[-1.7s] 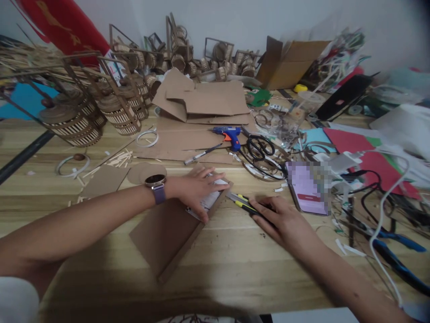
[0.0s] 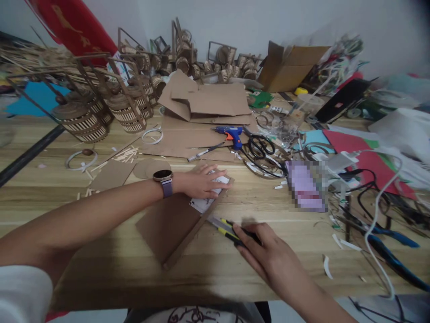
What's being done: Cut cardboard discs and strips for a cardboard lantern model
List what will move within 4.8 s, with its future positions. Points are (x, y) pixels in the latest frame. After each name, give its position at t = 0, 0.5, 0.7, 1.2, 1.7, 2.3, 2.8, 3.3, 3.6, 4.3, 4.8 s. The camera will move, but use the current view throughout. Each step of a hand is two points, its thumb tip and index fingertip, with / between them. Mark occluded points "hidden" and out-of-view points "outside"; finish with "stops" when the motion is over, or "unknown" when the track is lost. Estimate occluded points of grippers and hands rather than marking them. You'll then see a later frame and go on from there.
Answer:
yellow and black utility knife: (232, 234) (221, 245) (217, 257) (199, 268) (245, 267) (254, 187) (264, 198) stops
cardboard sheet with white label: (181, 214) (181, 215) (183, 215) (182, 213) (184, 211) (189, 201) stops
thin corrugated cardboard strip: hidden hidden hidden hidden (200, 223) (209, 218) (214, 200) (189, 170) (175, 155) (176, 147) (188, 144)
left hand: (217, 197)/(228, 187) (217, 203)/(229, 187) (216, 203)/(229, 187) (217, 202)/(229, 186) (215, 181)/(220, 176) (178, 227)/(172, 227) (201, 220)/(185, 228) (198, 191)/(199, 197) (194, 172)/(192, 179) (204, 191)/(197, 185) (207, 198)/(204, 189)
right hand: (241, 242)/(232, 224) (233, 258)/(224, 239) (229, 265)/(219, 245) (213, 278)/(203, 261) (262, 282)/(242, 257) (254, 195)/(256, 183) (226, 188)/(229, 198) (214, 184)/(219, 185) (204, 207)/(199, 211) (208, 208)/(203, 214) (206, 211)/(202, 218)

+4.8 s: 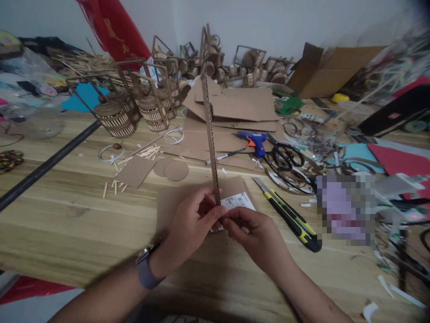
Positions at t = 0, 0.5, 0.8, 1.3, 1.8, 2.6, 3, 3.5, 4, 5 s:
thin corrugated cardboard strip: (212, 148) (217, 151) (221, 155) (243, 156) (238, 157) (247, 160) (247, 159) (236, 172) (208, 180) (228, 164)
left hand: (226, 206)/(223, 196) (228, 207)/(224, 197) (228, 206)/(225, 197) (225, 212)/(231, 212) (227, 214)/(229, 221) (221, 217)/(225, 218) (219, 215)/(222, 222) (220, 213)/(224, 221) (220, 211)/(226, 221) (217, 214)/(222, 221)
right hand: (224, 219)/(218, 226) (225, 220)/(222, 230) (225, 219)/(220, 231) (235, 207)/(233, 217) (233, 211)/(230, 220) (231, 215)/(229, 222) (233, 212)/(233, 222) (235, 211)/(234, 220) (232, 210)/(225, 212) (233, 216)/(222, 217)

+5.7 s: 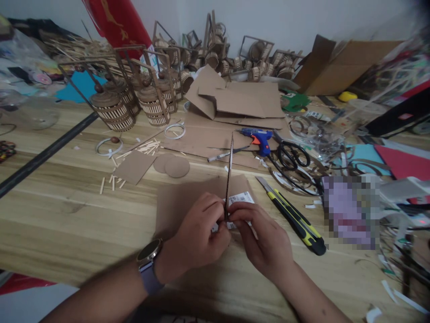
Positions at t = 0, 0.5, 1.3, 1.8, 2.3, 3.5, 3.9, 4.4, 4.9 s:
thin corrugated cardboard strip: (229, 177) (224, 179) (231, 182) (234, 183) (228, 182) (241, 180) (243, 170) (237, 176) (227, 185)
left hand: (219, 221)/(220, 231) (228, 216)/(228, 216) (218, 212)/(223, 220) (217, 213)/(222, 223) (219, 208)/(223, 216) (215, 208)/(222, 214) (224, 206)/(226, 216) (222, 213)/(223, 220) (226, 210)/(226, 221)
right hand: (238, 217)/(230, 221) (241, 213)/(234, 219) (238, 213)/(230, 216) (238, 215)/(229, 218) (234, 216)/(225, 222) (239, 218)/(232, 227) (231, 218)/(226, 212) (234, 218)/(224, 222) (240, 214)/(231, 211)

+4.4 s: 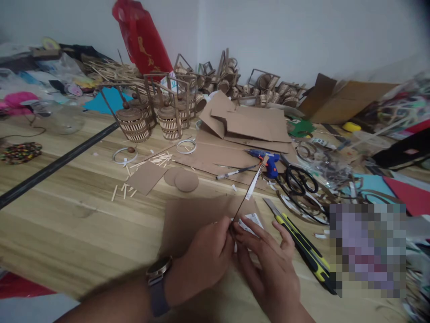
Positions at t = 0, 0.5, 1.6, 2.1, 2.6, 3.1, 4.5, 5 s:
thin corrugated cardboard strip: (247, 196) (236, 204) (230, 208) (229, 209) (231, 208) (232, 214) (231, 217) (232, 219)
left hand: (230, 233)/(231, 241) (234, 230)/(234, 243) (241, 232)/(241, 242) (240, 236)/(243, 242) (235, 244)/(243, 247) (233, 250)/(238, 253) (249, 232)/(243, 244) (256, 249)/(245, 262)
right hand: (243, 240)/(233, 243) (249, 236)/(241, 233) (250, 233)/(241, 231) (245, 236)/(241, 235) (245, 235)/(241, 237) (246, 233)/(248, 241) (247, 239)/(244, 231) (252, 241)/(248, 244)

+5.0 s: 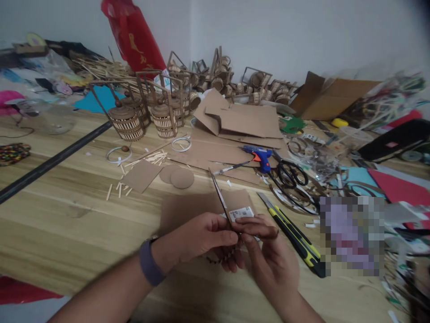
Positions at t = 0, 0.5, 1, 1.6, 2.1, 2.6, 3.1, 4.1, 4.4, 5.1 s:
thin corrugated cardboard strip: (226, 212) (226, 215) (226, 218) (226, 211) (228, 215) (227, 212) (232, 225) (233, 226) (229, 219) (233, 224)
left hand: (248, 237)/(239, 252) (249, 246)/(239, 261) (250, 254)/(241, 268) (244, 235)/(243, 253) (250, 245)/(241, 263) (242, 228)/(240, 246) (251, 246)/(240, 265) (247, 238)/(246, 258) (243, 228)/(240, 247) (249, 238)/(241, 257)
right hand: (245, 232)/(242, 234) (246, 235)/(245, 241) (252, 233)/(246, 238) (245, 234)/(246, 237) (252, 231)/(249, 236) (240, 237)/(243, 233) (254, 227)/(253, 231) (254, 233)/(251, 236) (244, 235)/(243, 234) (251, 232)/(249, 236)

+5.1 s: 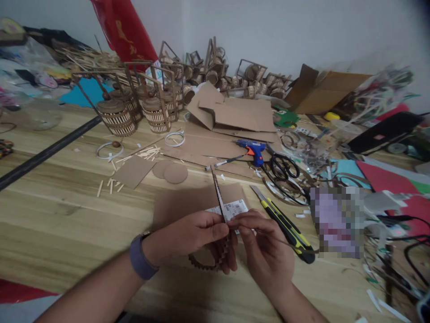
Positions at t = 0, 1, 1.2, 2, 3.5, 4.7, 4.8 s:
left hand: (238, 228)/(232, 247) (230, 228)/(227, 241) (236, 227)/(226, 244) (238, 228)/(234, 247) (242, 233)/(229, 256) (234, 214)/(232, 234) (234, 216)/(233, 235)
right hand: (241, 223)/(239, 227) (246, 220)/(246, 224) (244, 221)/(244, 224) (251, 218)/(249, 224) (248, 219)/(242, 224) (234, 231)/(235, 229) (234, 229)/(233, 230)

